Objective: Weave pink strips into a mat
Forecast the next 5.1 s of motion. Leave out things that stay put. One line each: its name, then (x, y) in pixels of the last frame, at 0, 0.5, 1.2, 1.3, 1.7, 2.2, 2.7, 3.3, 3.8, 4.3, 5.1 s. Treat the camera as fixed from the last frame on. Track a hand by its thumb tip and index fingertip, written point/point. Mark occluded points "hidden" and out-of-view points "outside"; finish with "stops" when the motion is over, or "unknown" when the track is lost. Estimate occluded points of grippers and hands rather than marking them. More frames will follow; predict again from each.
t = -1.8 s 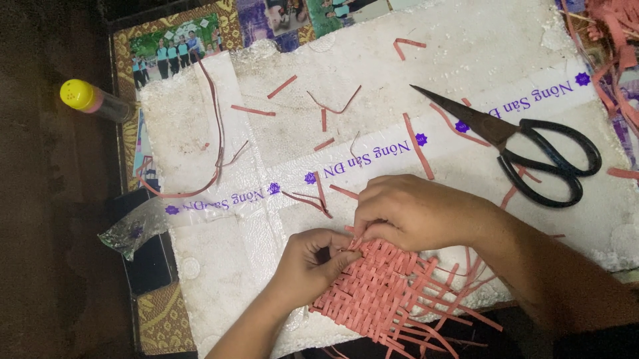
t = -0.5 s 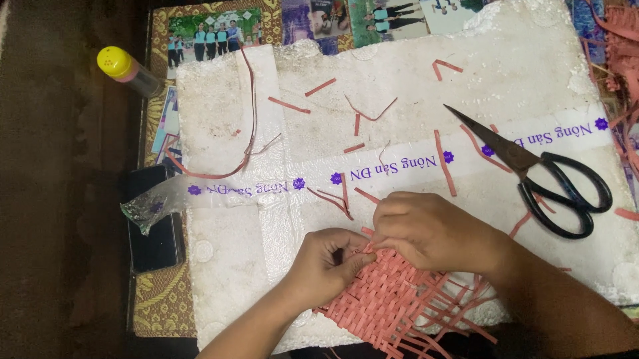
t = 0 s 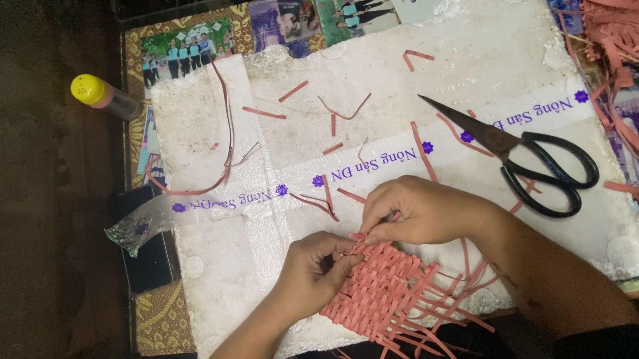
pink woven mat in progress: (374, 287) (374, 290) (375, 276) (376, 275) (376, 282) (374, 283) (373, 284) (378, 285) (379, 283) (381, 284) (366, 272)
left hand: (359, 257)/(362, 253) (362, 260)/(365, 252) (349, 249)/(359, 242) (347, 248)/(359, 240) (349, 250)/(361, 245) (341, 248)/(351, 259) (344, 245)/(345, 266) (349, 247)/(348, 269) (351, 250)/(363, 242) (350, 248)/(359, 252) (340, 241)/(343, 242)
right hand: (368, 240)/(362, 242) (365, 242)/(361, 244) (362, 228)/(364, 231) (364, 228)/(364, 229) (363, 235)/(371, 233) (359, 231)/(373, 223) (353, 232)/(370, 226) (369, 228)/(366, 234) (369, 232)/(371, 233) (365, 229)/(374, 231) (367, 212)/(354, 192)

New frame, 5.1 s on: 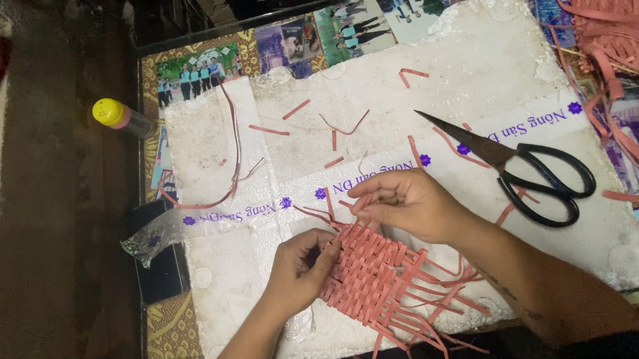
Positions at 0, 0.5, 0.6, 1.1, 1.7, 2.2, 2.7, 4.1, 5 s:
pink woven mat in progress: (363, 275) (349, 279) (349, 280) (327, 290) outside (238, 274) (238, 263) (313, 228) (315, 220)
left hand: (338, 245)/(341, 247) (330, 242)/(334, 245) (332, 243)/(335, 243) (318, 268)/(322, 265) outside (218, 310)/(241, 293) (240, 315)/(242, 282) (137, 251)/(85, 249) (229, 334)/(231, 334)
right hand: (363, 217)/(350, 198) (363, 226)/(351, 198) (361, 228)/(350, 206) (316, 261)/(307, 252) outside (265, 344)/(256, 344) (277, 335)/(270, 335) (354, 271)/(348, 264) (356, 261)/(352, 255)

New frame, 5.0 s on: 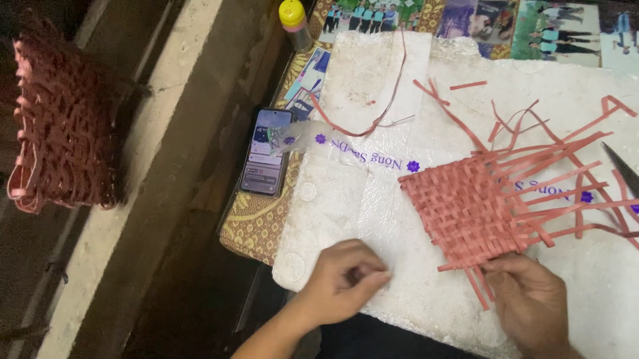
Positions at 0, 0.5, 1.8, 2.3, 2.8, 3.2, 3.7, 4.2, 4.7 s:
pink woven mat in progress: (463, 213) (497, 161) (474, 155) (466, 207) (468, 215) (469, 231) (463, 237) (458, 256) (450, 224)
left hand: (385, 270)/(380, 271) (488, 190)/(500, 186) (472, 193)/(481, 194) (480, 265)/(492, 265) (484, 274)/(499, 272) (499, 283)/(513, 271) (491, 284)/(504, 271) (494, 294)/(506, 273) (475, 273)/(480, 242)
right hand: (493, 272)/(491, 264) (521, 224)/(526, 220) (519, 227)/(499, 216) (509, 304)/(507, 294) (504, 305)/(504, 292) (504, 289)/(501, 294) (507, 287)/(510, 300) (506, 283)/(507, 288) (505, 291)/(511, 280)

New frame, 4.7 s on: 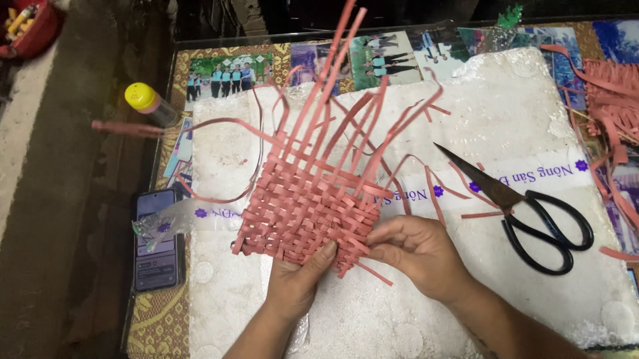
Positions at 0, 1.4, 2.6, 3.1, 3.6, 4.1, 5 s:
pink woven mat in progress: (308, 214) (323, 215) (318, 227) (320, 230) (317, 225) (322, 231) (315, 228)
left hand: (333, 247)/(332, 220) (349, 254)/(355, 235) (346, 266)/(356, 254) (351, 266)/(361, 248) (347, 264)/(349, 237) (359, 266)/(363, 247) (350, 266)/(356, 250)
right hand: (369, 253)/(370, 242) (373, 252)/(378, 245) (369, 274)/(357, 268) (371, 261)/(368, 263) (375, 266)/(359, 260) (373, 254)/(369, 255) (379, 287)/(376, 274)

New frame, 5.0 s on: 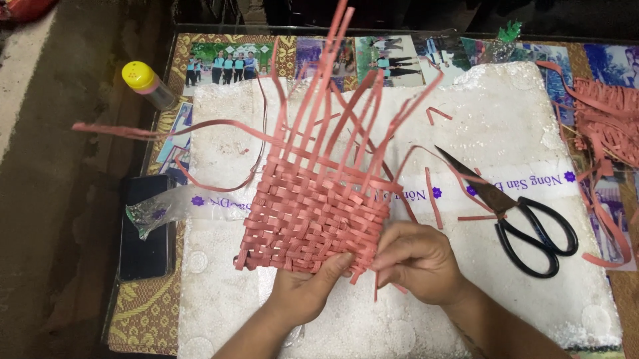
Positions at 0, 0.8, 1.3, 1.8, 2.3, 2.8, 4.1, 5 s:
pink woven mat in progress: (315, 219) (322, 210) (319, 218) (322, 210) (321, 213) (327, 214) (307, 197) (315, 206)
left hand: (347, 259)/(353, 243) (337, 247)/(342, 244) (349, 259)/(347, 236) (346, 255)/(336, 232) (345, 256)/(339, 247) (350, 257)/(349, 242) (328, 241)/(326, 225) (338, 246)/(348, 251)
right hand: (376, 279)/(374, 267) (388, 242)/(382, 247) (383, 248)/(381, 251) (387, 241)/(381, 248) (384, 244)/(381, 249) (371, 256)/(385, 263) (393, 244)/(382, 236) (371, 259)/(366, 245)

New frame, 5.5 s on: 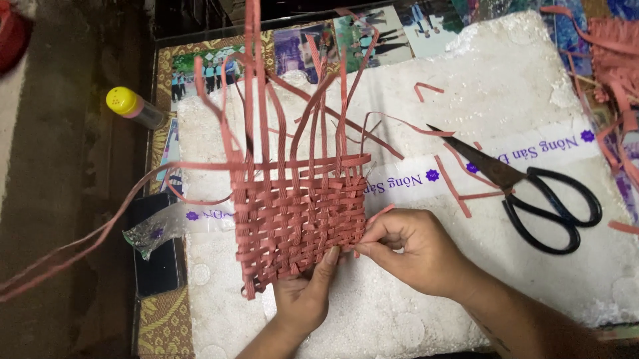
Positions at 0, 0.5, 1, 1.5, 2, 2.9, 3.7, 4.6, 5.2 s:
pink woven mat in progress: (300, 225) (305, 229) (308, 237) (306, 221) (296, 239) (280, 204) (297, 225) (288, 219) (306, 218)
left hand: (335, 253)/(339, 242) (338, 255)/(345, 249) (345, 256)/(344, 234) (339, 256)/(347, 255) (345, 269)/(352, 253) (313, 238)/(316, 222) (329, 244)/(334, 225) (314, 244)/(307, 217) (320, 252)/(303, 216)
right hand: (356, 248)/(360, 250) (361, 251)/(365, 254) (362, 248)/(368, 248) (371, 265)/(368, 253) (368, 252)/(372, 248) (360, 250)/(353, 232) (364, 242)/(363, 237) (374, 246)/(366, 232) (365, 277)/(363, 266)

